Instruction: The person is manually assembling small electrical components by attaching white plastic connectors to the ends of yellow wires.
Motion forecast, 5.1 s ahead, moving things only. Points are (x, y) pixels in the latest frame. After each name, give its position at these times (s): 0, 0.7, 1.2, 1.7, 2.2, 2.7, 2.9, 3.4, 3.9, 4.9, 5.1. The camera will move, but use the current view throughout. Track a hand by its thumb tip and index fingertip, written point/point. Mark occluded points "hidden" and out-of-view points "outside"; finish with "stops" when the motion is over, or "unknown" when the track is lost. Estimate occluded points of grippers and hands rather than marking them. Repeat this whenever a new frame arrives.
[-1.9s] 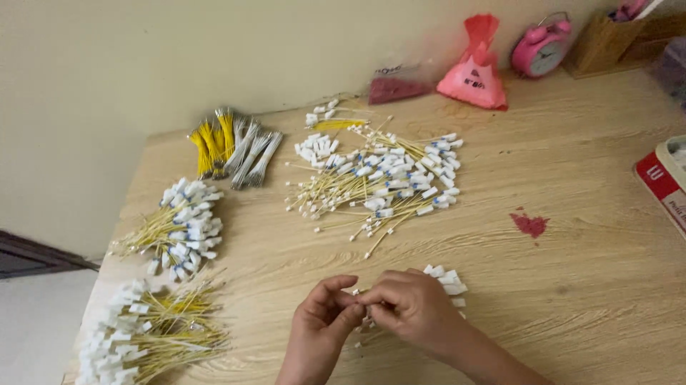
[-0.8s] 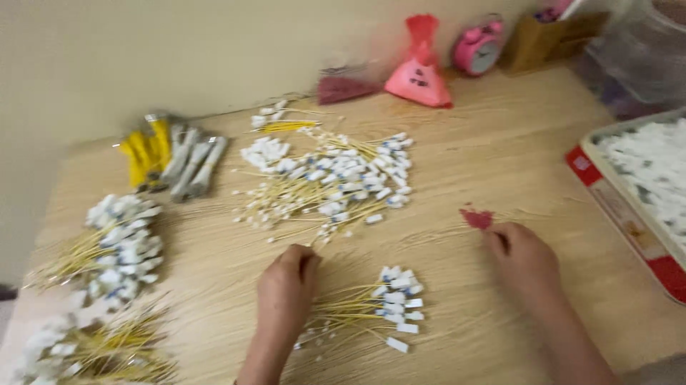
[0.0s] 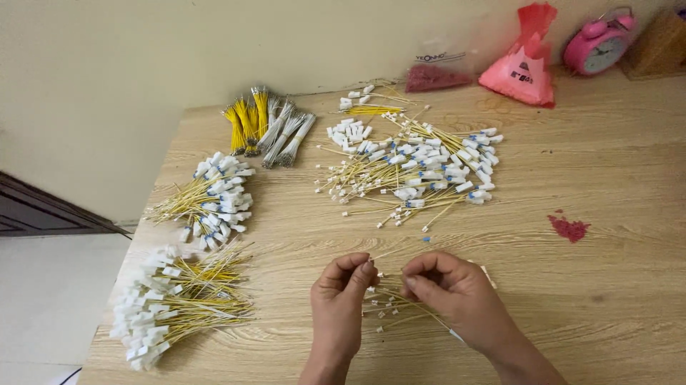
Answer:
yellow wire with white connector: (399, 249) (396, 272) (399, 277) (399, 282) (385, 282) hidden hidden hidden hidden hidden hidden
yellow wire with white connector: (448, 207) (448, 207) (448, 207) (448, 207) (448, 207) (448, 207) (448, 207) (448, 213) (442, 210) (387, 243) (380, 253)
left hand: (368, 266)/(369, 259) (379, 273)/(372, 258) (387, 283)/(379, 262) (389, 283)/(382, 261) (380, 294)/(377, 270) (425, 254)/(420, 236) (425, 239)/(416, 237) (427, 234)/(417, 221) (411, 227)/(404, 224) (359, 252)/(360, 255) (360, 260)/(356, 251)
right hand: (415, 280)/(408, 275) (402, 278)/(401, 267) (401, 285)/(401, 277) (405, 287)/(402, 280) (396, 294)/(391, 285) (586, 257)/(588, 248) (568, 259)/(566, 249) (560, 265)/(562, 260) (542, 256)/(549, 254) (390, 272)/(389, 262) (385, 272)/(384, 260)

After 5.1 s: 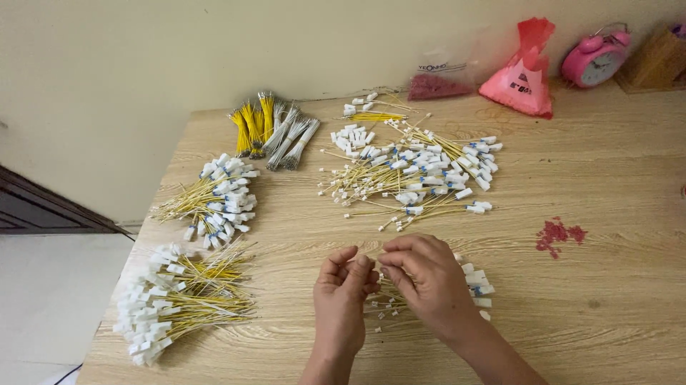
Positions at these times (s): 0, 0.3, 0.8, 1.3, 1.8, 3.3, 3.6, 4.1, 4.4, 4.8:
yellow wire with white connector: (382, 252) (406, 258) (413, 261) (418, 262) (410, 284) (415, 275) (415, 275) hidden hidden hidden
yellow wire with white connector: hidden hidden hidden hidden hidden (414, 285) (414, 286) (393, 281) (389, 280) (390, 276)
left hand: (361, 260)/(358, 251) (370, 271)/(364, 256) (379, 276)/(374, 258) (384, 292)/(381, 272) (379, 315)/(381, 308) (384, 277)/(381, 269) (379, 274)/(381, 266) stops
right hand: (385, 271)/(385, 259) (386, 274)/(383, 265) (388, 280)/(387, 274) (397, 297)/(391, 291) (423, 269)/(416, 256) (561, 260)/(563, 254) (478, 270)/(467, 264) (412, 282)/(406, 283) (408, 284)/(396, 278) (409, 278)/(400, 274)

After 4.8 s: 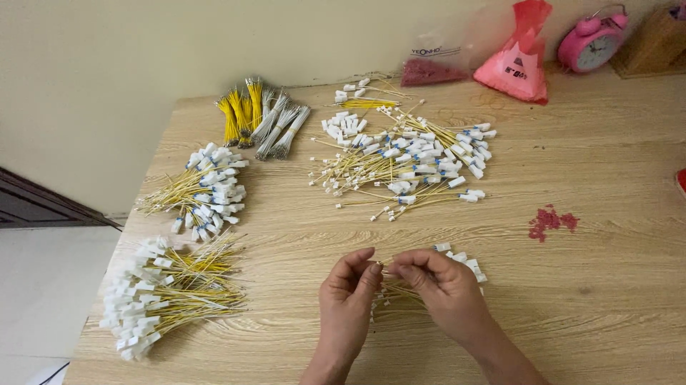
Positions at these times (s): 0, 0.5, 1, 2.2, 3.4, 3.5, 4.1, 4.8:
yellow wire with white connector: hidden hidden hidden hidden (437, 197) (439, 194) (425, 218) (410, 263)
left hand: (376, 269)/(376, 254) (380, 273)/(376, 253) (382, 275)/(379, 253) (377, 280)/(375, 253) (408, 211)/(410, 203) (409, 200)/(407, 194) (387, 225)/(392, 216) (382, 263)/(383, 253)
right hand: (406, 269)/(396, 265) (393, 274)/(390, 266) (395, 277)/(392, 268) (387, 280)/(378, 271) (548, 248)/(559, 246) (552, 248)/(559, 246) (512, 253)/(509, 249) (407, 269)/(402, 258)

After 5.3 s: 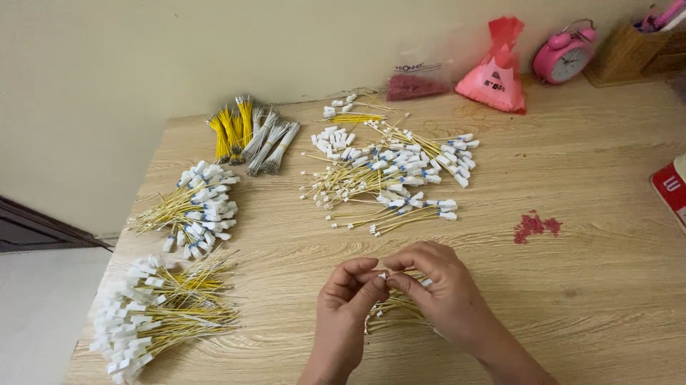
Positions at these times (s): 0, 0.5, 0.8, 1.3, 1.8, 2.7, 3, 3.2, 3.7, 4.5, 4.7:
yellow wire with white connector: (407, 219) (407, 219) (407, 219) (407, 219) (407, 219) (407, 219) (407, 219) (407, 219) (416, 227) (386, 250) (390, 236)
left hand: (378, 281)/(374, 264) (377, 282)/(373, 265) (372, 281)/(369, 262) (371, 274)/(367, 257) (372, 274)/(368, 250) (350, 267)/(347, 262) (380, 245)/(376, 237) (380, 245)/(375, 241) (379, 245)/(376, 238) (367, 247)/(366, 241) (365, 251)/(362, 248)
right hand: (390, 278)/(387, 265) (391, 287)/(386, 278) (389, 285)/(387, 279) (386, 280)/(382, 270) (393, 276)/(386, 272) (525, 257)/(525, 250) (527, 264)/(525, 253) (532, 263)/(532, 254) (509, 262)/(513, 259) (402, 261)/(396, 260) (399, 266)/(391, 264)

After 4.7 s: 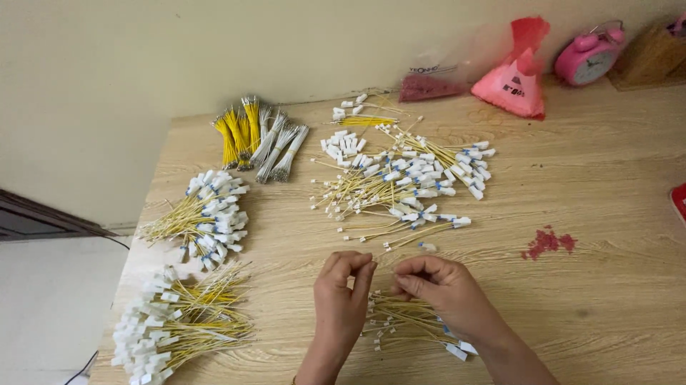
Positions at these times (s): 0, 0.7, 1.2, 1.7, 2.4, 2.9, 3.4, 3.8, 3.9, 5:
yellow wire with white connector: (399, 251) (388, 269) (388, 276) (389, 275) (392, 284) (390, 280) (388, 281) (384, 286) (380, 288) hidden
left hand: (371, 262)/(368, 259) (374, 271)/(369, 250) (379, 278)/(375, 254) (376, 274)/(371, 251) (384, 279)/(380, 257) (379, 276)/(376, 254) (380, 279)/(376, 255) (380, 289)/(377, 266) (376, 291)/(372, 267) (391, 253)/(385, 243)
right hand: (406, 277)/(398, 275) (394, 276)/(389, 266) (391, 284)/(393, 275) (397, 284)/(395, 276) (396, 290)/(391, 280) (398, 289)/(393, 281) (396, 288)/(389, 280) (390, 295)/(385, 291) (388, 296)/(382, 289) (519, 273)/(523, 270)

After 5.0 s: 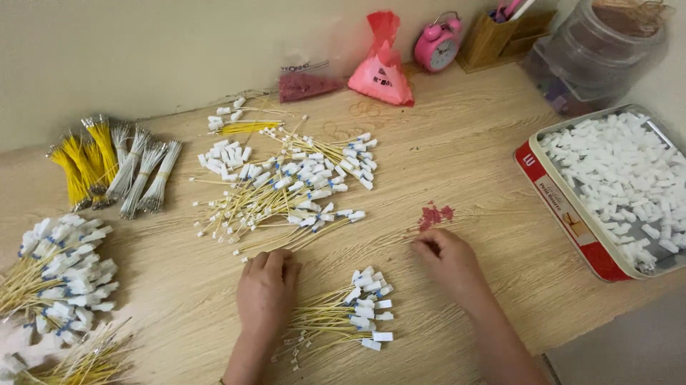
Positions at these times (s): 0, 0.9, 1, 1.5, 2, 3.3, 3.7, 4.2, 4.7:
yellow wire with white connector: (320, 231) (320, 231) (320, 231) (315, 235) (314, 255) (299, 304) (293, 309) (310, 286) (310, 286)
left hand: (296, 264)/(288, 256) (294, 256)/(289, 253) (295, 257)/(289, 255) (291, 257)/(285, 257) (283, 266)/(288, 259) (294, 307)/(288, 279) (291, 317)/(284, 288) (269, 297)/(261, 290) (283, 259)/(278, 257)
right hand: (413, 249)/(418, 245) (402, 265)/(403, 263) (398, 265)/(398, 262) (371, 267)/(362, 264) (351, 276)/(344, 271) (304, 309)/(300, 302) (301, 315)/(295, 313) (386, 250)/(389, 244) (401, 240)/(407, 238)

